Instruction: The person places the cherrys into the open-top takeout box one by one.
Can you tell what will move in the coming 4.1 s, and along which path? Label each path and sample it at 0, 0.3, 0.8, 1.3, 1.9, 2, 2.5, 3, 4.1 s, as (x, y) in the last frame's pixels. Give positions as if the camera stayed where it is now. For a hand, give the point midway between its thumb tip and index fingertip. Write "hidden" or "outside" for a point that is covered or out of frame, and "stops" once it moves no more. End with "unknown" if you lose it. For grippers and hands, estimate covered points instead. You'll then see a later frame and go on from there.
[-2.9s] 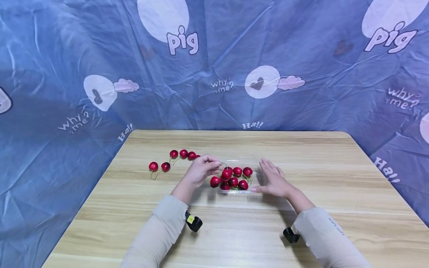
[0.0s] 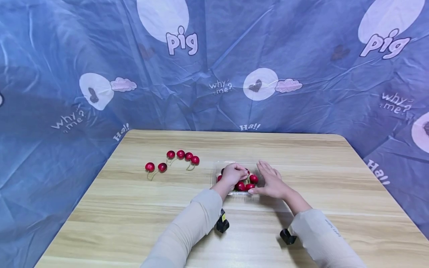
left hand: (253, 173) (253, 174) (252, 178) (250, 176) (240, 169) (237, 168) (222, 168) (206, 173) (175, 182)

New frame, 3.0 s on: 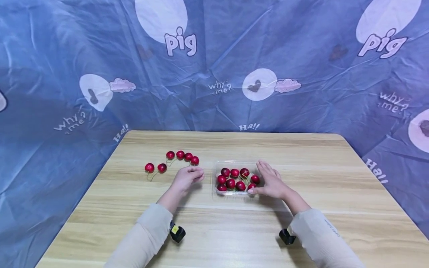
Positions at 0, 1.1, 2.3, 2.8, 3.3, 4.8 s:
pair of red cherries: (156, 169) (156, 169) (156, 169) (156, 169) (156, 169) (177, 161)
left hand: (206, 173) (175, 182) (152, 177) (153, 175) (151, 175) (170, 169)

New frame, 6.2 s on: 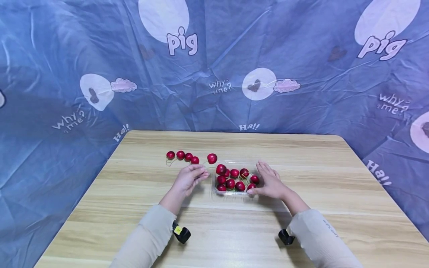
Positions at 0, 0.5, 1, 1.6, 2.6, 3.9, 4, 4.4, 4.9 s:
pair of red cherries: (217, 165) (228, 166) (235, 168) (242, 170) (248, 175) stops
left hand: (207, 169) (219, 169) (228, 169) (235, 169) (243, 170) (245, 168) (245, 168) (242, 166) (231, 164)

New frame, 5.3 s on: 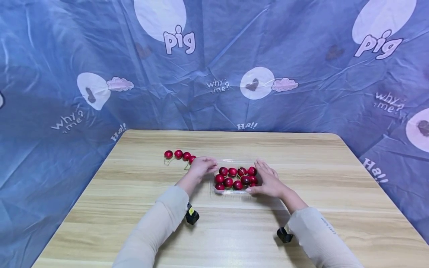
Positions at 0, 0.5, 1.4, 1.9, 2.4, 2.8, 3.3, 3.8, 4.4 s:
left hand: (220, 162) (207, 163) (184, 165) (175, 166) (171, 163) stops

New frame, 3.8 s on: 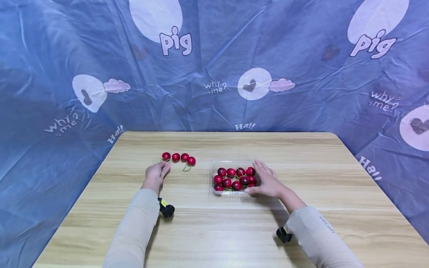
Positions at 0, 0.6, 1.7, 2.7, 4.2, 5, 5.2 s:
pair of red cherries: (171, 157) (173, 157) (194, 157) (214, 164) (238, 181) stops
left hand: (167, 163) (168, 162) (187, 162) (206, 166) (234, 179) (235, 183) (235, 183)

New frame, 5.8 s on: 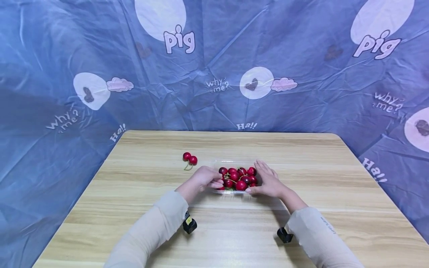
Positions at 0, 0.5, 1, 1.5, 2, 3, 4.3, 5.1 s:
pair of red cherries: (190, 159) (190, 159) (190, 159) (190, 159) (190, 159) (189, 159) (202, 159) (218, 170)
left hand: (226, 177) (213, 172) (200, 171) (193, 170) (187, 170) (188, 170) (197, 169) (211, 178)

